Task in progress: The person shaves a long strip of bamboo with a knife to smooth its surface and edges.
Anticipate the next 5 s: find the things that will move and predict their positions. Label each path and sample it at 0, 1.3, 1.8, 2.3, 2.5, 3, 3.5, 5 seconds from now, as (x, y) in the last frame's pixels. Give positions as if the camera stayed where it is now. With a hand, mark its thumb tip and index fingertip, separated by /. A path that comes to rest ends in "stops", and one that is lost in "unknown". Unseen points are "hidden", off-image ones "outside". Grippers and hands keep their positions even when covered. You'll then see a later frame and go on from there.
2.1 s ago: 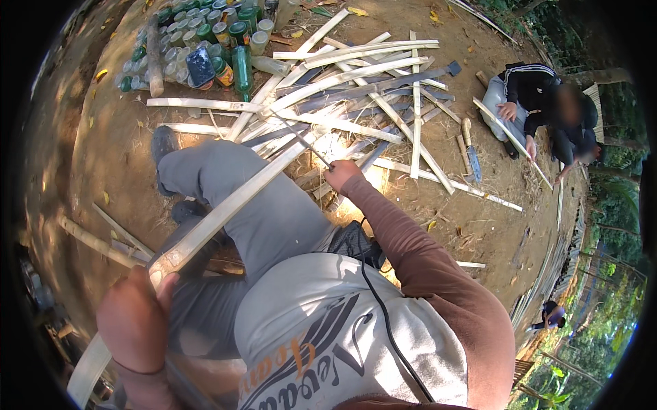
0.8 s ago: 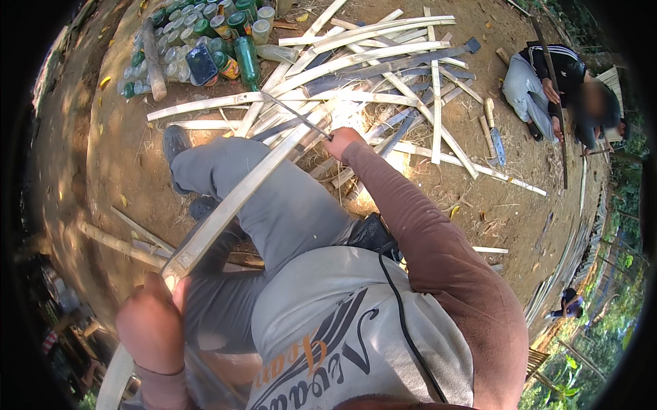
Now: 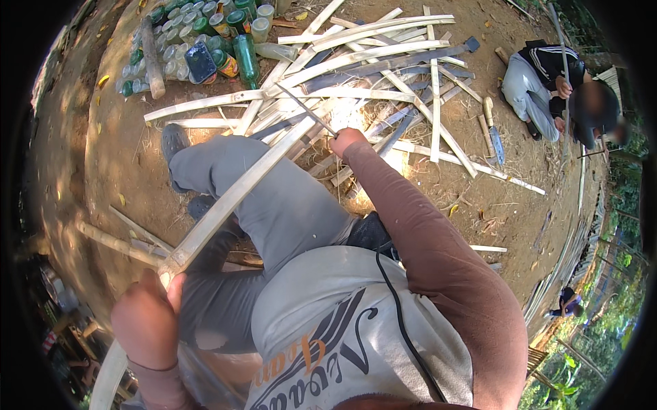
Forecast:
long pale bamboo strip: (226, 205) (230, 203) (231, 208) (230, 211) (234, 211) (230, 214) (232, 220) (235, 212)
long knife with wooden handle: (313, 116) (324, 107) (313, 112) (309, 115) (340, 112) (246, 187) (248, 177) (350, 116)
left hand: (178, 280)/(153, 294) (181, 277)/(154, 287) (188, 283)/(167, 290) (187, 285)/(167, 289) (190, 285)/(170, 289) (200, 277)/(176, 284) (212, 272)/(183, 283) (207, 263)/(176, 272)
right hand: (334, 142)/(340, 143) (335, 131)/(342, 133) (336, 135)/(343, 136) (335, 138)/(343, 138) (351, 136)/(359, 137) (297, 201)/(302, 192) (292, 200)/(300, 195) (348, 138)/(356, 144)

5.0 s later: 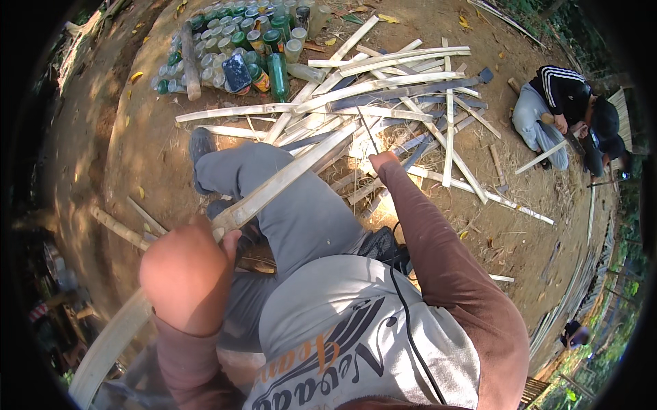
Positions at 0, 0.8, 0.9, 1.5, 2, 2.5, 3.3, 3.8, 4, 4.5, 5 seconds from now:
long pale bamboo strip: (265, 194) (276, 191) (274, 195) (273, 193) (279, 195) (275, 195) (286, 199) (261, 189) (251, 186) (252, 191) (244, 187)
long knife with wooden handle: (370, 134) (278, 148) (258, 168) (292, 145) (304, 161) (268, 165) (372, 141) (263, 171) (280, 154) (290, 146) (278, 149)
left hand: (230, 238)/(200, 240) (243, 236)/(215, 240) (245, 240)/(219, 245) (243, 237)/(219, 246) (244, 233)/(229, 251) (247, 236)/(221, 242) (258, 240)/(232, 241) (212, 247)/(179, 247) (208, 238)/(177, 235) (215, 238)/(187, 239) (209, 230)/(185, 231)
right hand: (367, 154)/(374, 161) (317, 187)/(323, 185) (315, 195)/(321, 192) (323, 185)/(328, 184) (325, 192)/(331, 193) (313, 202)/(318, 199) (374, 172)/(380, 179) (309, 203)/(314, 198) (313, 187)/(319, 184) (324, 177)/(330, 178) (315, 178)/(323, 179)

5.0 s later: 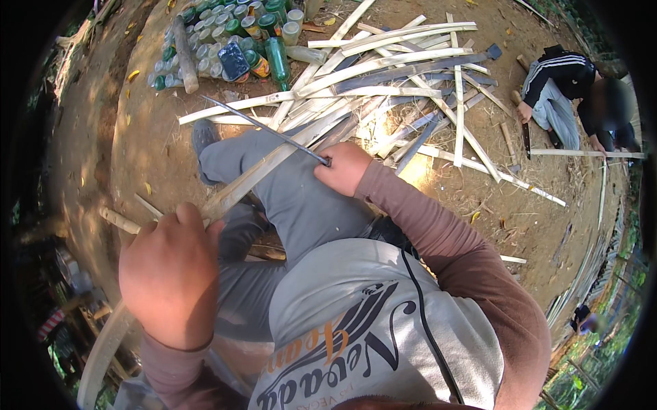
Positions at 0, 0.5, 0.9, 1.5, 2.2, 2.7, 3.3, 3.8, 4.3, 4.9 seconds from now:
long pale bamboo strip: (243, 184) (241, 183) (233, 171) (234, 172) (234, 165) (241, 170) (263, 190) (265, 197) (265, 200) (262, 207)
long knife with wooden handle: (281, 136) (300, 125) (314, 121) (305, 116) (369, 112) (352, 109) (399, 103) (399, 103) (392, 103) (400, 99)
left hand: (211, 231)/(185, 236) (209, 223)/(184, 231) (195, 212)/(167, 214) (195, 214)/(167, 218) (192, 206)/(164, 208) (184, 219)/(159, 227) (172, 257)/(166, 273) (177, 265)/(178, 276) (177, 267)/(179, 278) (177, 270)/(180, 284)
right hand: (322, 165)/(331, 165) (332, 156)/(341, 160) (336, 150)/(340, 151) (328, 140)/(337, 142) (368, 134)/(375, 137) (362, 136)/(365, 137) (406, 119)/(401, 127) (410, 123)/(407, 134) stops

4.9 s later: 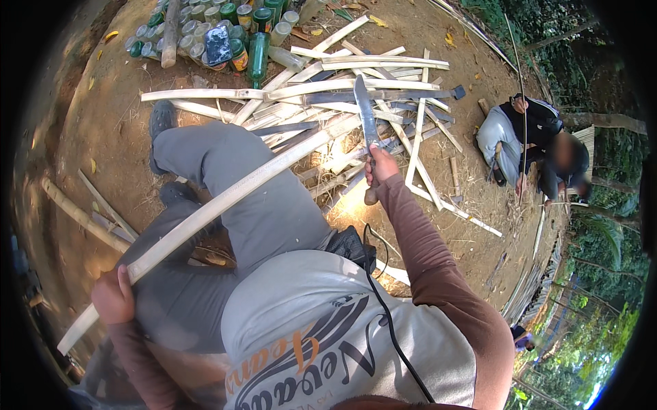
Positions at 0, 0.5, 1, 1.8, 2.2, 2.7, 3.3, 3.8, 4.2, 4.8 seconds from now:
long knife with wooden handle: (368, 121) (375, 123) (366, 121) (348, 126) (359, 124) (348, 127) (368, 123) (342, 128) (335, 135) (337, 130)
right hand: (372, 144)/(368, 157) (375, 144)/(372, 158) (372, 143)/(370, 156) (360, 150)/(360, 164) (363, 149)/(364, 164) (366, 149)/(365, 165) (370, 148)/(369, 162) (360, 151)/(361, 167) (355, 155)/(355, 169) (351, 154)/(353, 171)

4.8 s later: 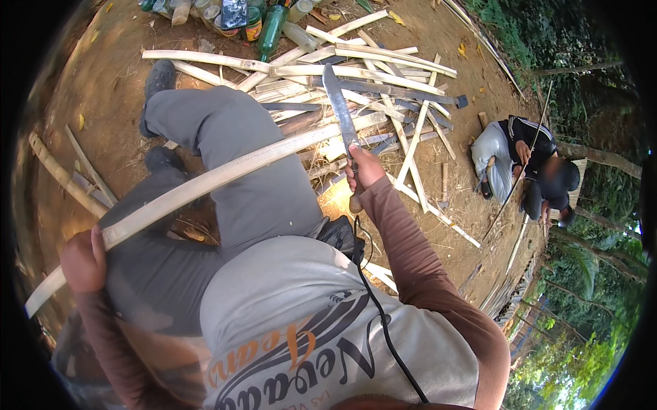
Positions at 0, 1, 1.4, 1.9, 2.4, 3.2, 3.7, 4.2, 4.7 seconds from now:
long knife with wooden handle: (343, 116) (369, 115) (345, 120) (350, 134) (355, 137) (351, 129) (351, 130) (360, 131) (357, 137)
right hand: (353, 143)/(352, 160) (365, 141)/(361, 157) (361, 146)/(360, 164) (370, 162)/(367, 179) (368, 167)/(364, 185) (364, 160)/(362, 176) (362, 160)/(358, 179) (372, 164)/(371, 181) (373, 168)/(374, 185)

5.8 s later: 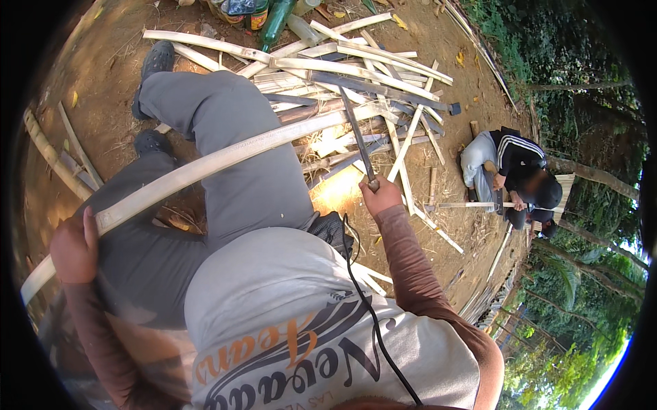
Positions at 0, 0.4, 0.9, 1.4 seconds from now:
long knife with wooden handle: (359, 140) (360, 135) (323, 148) (323, 137)
left hand: (85, 210)/(81, 231) (85, 211)/(82, 231) (87, 217)/(84, 233) (95, 201)/(89, 197)
right hand: (355, 184)/(367, 187) (354, 178)/(364, 184) (348, 183)/(356, 184) (341, 179)/(348, 181)

